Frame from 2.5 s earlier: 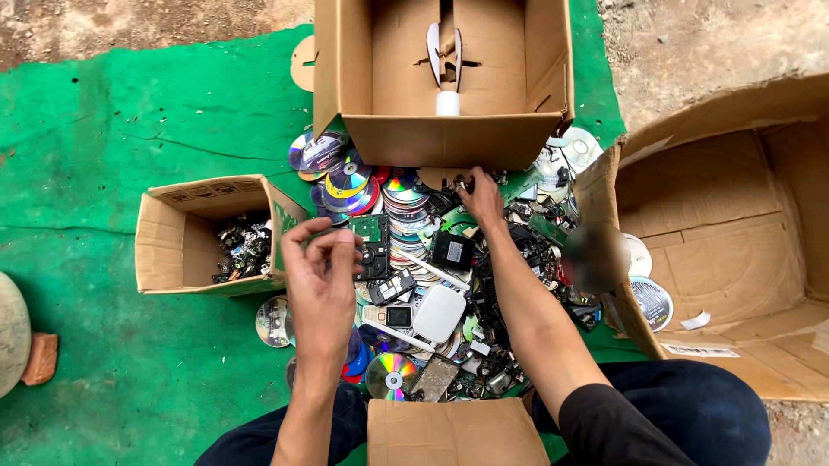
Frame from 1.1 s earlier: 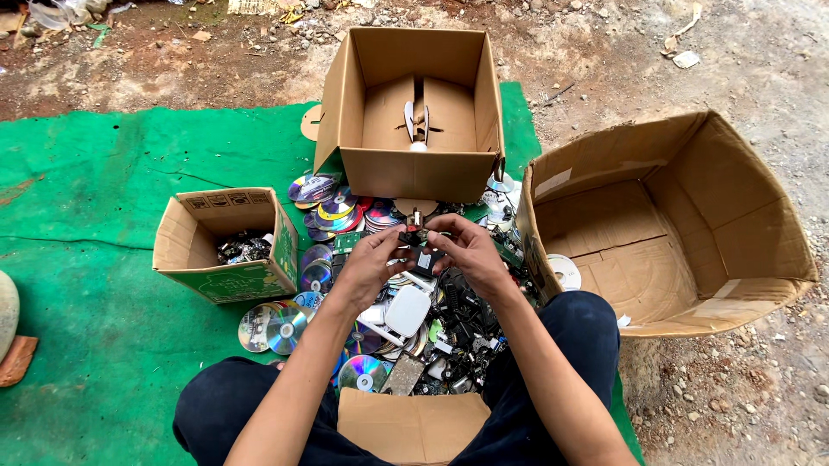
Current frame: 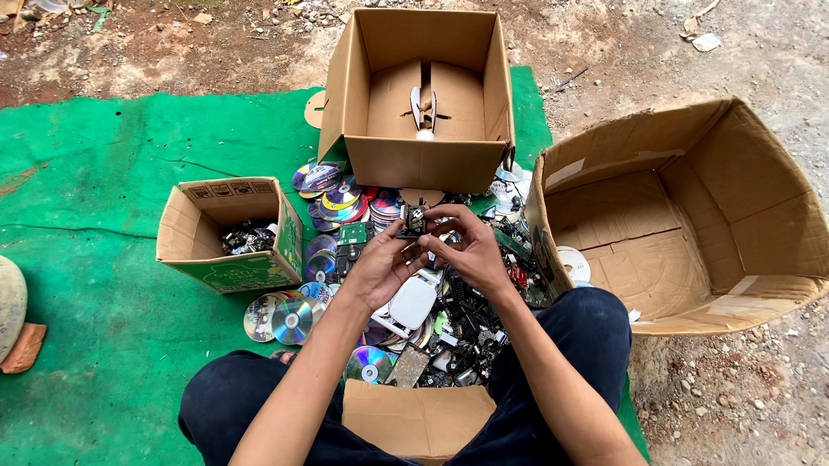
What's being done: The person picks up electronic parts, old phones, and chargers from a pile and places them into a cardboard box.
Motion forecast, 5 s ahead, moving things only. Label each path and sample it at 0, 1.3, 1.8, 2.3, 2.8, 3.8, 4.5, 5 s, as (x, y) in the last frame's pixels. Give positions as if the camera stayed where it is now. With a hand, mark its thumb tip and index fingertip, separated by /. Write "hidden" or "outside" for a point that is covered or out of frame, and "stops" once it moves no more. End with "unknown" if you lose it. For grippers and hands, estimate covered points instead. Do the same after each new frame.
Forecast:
small black optical pickup assembly: (413, 220) (421, 212) (416, 208) (383, 210) hidden hidden hidden hidden
black keypad mobile phone: hidden hidden hidden hidden hidden hidden (443, 226) (400, 212)
left hand: (419, 233)/(422, 218) (408, 217)/(411, 201) (396, 214)/(403, 198) (349, 213)/(348, 202) (334, 206)/(338, 201) (342, 201)/(331, 195) (350, 190)/(340, 182) (364, 206)/(355, 202)
right hand: (423, 239)/(427, 213) (434, 216)/(435, 203) (436, 218)/(431, 206) (393, 216)/(397, 202) (240, 233)/(235, 230) (458, 225)/(458, 224) (445, 230)/(449, 236) (425, 198)/(422, 194)

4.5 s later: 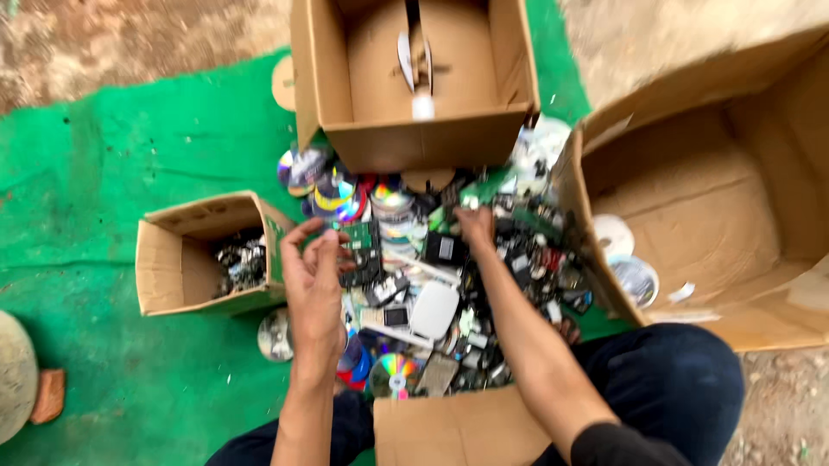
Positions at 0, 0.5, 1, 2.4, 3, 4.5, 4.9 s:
black keypad mobile phone: (452, 205) (408, 215) (411, 223) (417, 219) (417, 229) (211, 276) (211, 276)
left hand: (329, 235)/(316, 221) (350, 257)/(339, 240) (383, 274)/(380, 261) (378, 288)/(358, 244) (374, 277)/(407, 283) (296, 277)/(289, 262) (345, 257)/(319, 247)
right hand: (455, 210)/(461, 215) (428, 232)/(424, 221) (454, 255)/(446, 244) (463, 247)/(450, 206) (418, 250)/(410, 231) (347, 253)/(344, 245) (459, 209)/(459, 204)

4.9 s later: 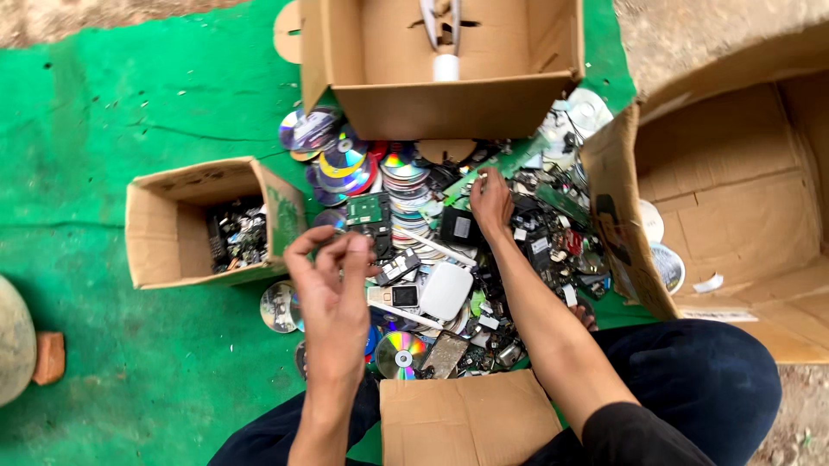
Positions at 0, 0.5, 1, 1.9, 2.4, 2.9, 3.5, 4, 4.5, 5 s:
small silver spindle motor: hidden (486, 181) (446, 198) (448, 247) (442, 251) (437, 253) hidden hidden hidden hidden
left hand: (363, 242)/(332, 227) (386, 216)/(356, 204) (398, 224)/(387, 216) (427, 262)/(431, 252) (418, 263)/(420, 240) (415, 262)/(416, 241) (382, 267)/(366, 254) (309, 281)/(348, 262) (310, 262)/(314, 249) (317, 233)/(301, 222)
right hand: (480, 180)/(481, 173) (483, 188)/(490, 178) (460, 196)/(461, 186) (465, 247)/(459, 234) (464, 244)/(454, 227) (465, 251)/(449, 232) (349, 230)/(344, 220) (213, 222)/(213, 222) (393, 226)/(392, 214) (465, 197)/(466, 181)

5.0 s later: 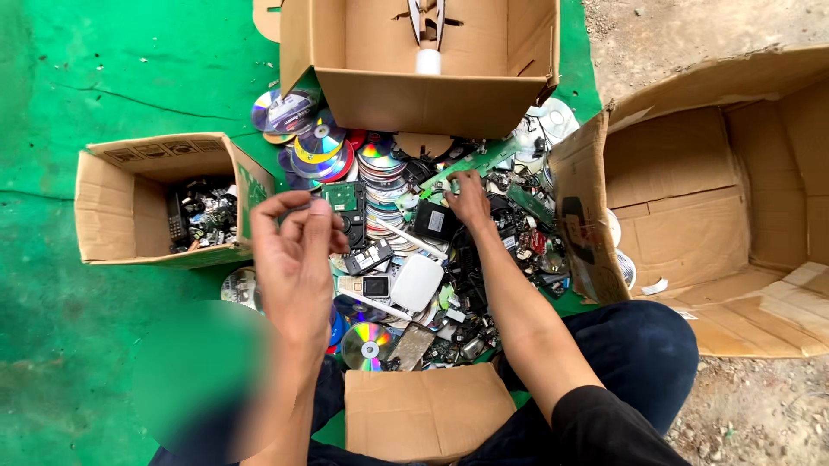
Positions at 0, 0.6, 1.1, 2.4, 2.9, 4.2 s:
small gray metal plate part: (452, 186) (418, 194) (430, 249) (374, 237) hidden hidden
left hand: (323, 206)/(305, 195) (336, 214)/(322, 205) (414, 258)/(417, 245) (372, 256)/(354, 236) (315, 237)/(331, 213) (362, 217)/(346, 197)
right hand: (447, 193)/(450, 178) (425, 196)/(430, 185) (447, 259)/(439, 242) (381, 238)/(385, 222) (184, 201)/(186, 192) (460, 213)/(465, 203)

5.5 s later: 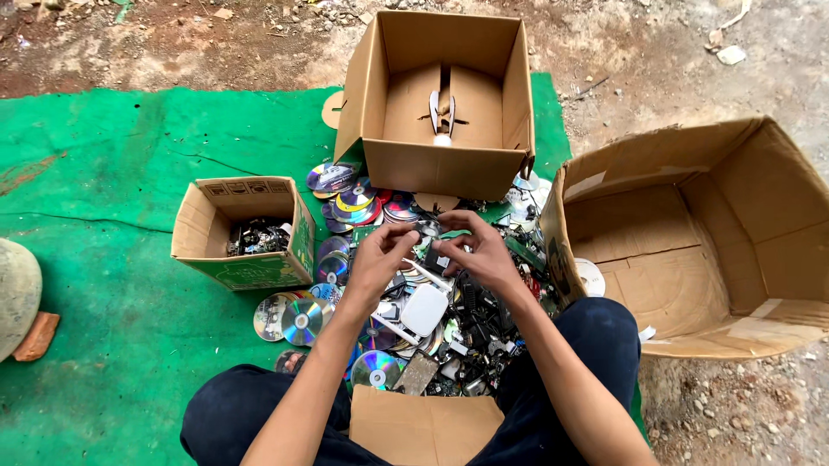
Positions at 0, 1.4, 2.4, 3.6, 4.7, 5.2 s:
left hand: (417, 232)/(415, 225) (424, 225)/(416, 210) (423, 221)/(417, 211) (418, 222)/(424, 210) (343, 208)/(346, 202) (357, 217)/(347, 207)
right hand: (432, 245)/(436, 215) (454, 230)/(453, 211) (454, 228)/(448, 219) (459, 225)/(454, 214) (270, 209)/(272, 207) (453, 264)/(454, 263)

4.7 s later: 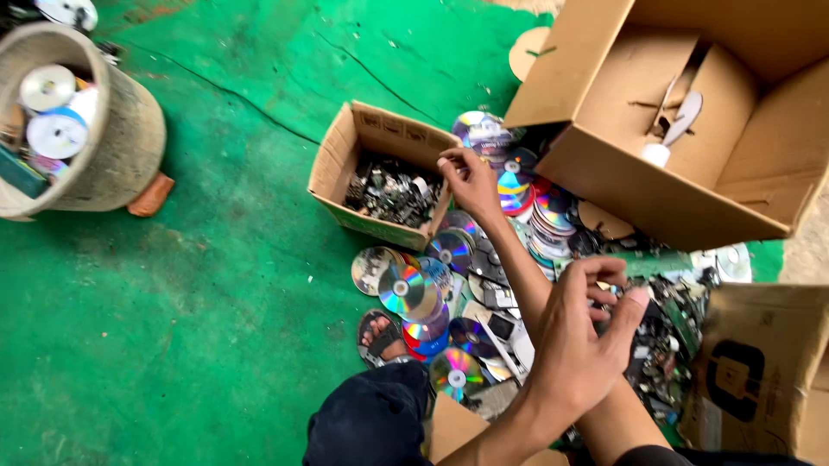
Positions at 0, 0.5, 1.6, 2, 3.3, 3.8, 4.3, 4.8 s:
red circuit board: hidden hidden (656, 280) (629, 258) (645, 302) (559, 239) (386, 175) (386, 175)
left hand: (637, 292)/(618, 263) (624, 291)/(603, 259) (635, 267)/(605, 240) (639, 290)/(615, 266) (687, 351)/(683, 309) (629, 307)/(602, 270) (641, 310)/(623, 272) (659, 318)/(631, 277)
right hand: (441, 166)/(441, 161) (607, 300)/(607, 298) (705, 317)/(684, 316) (704, 305)/(675, 305) (745, 362)/(753, 325) (580, 262)/(589, 232) (413, 162)/(412, 158) (560, 294)/(560, 285)

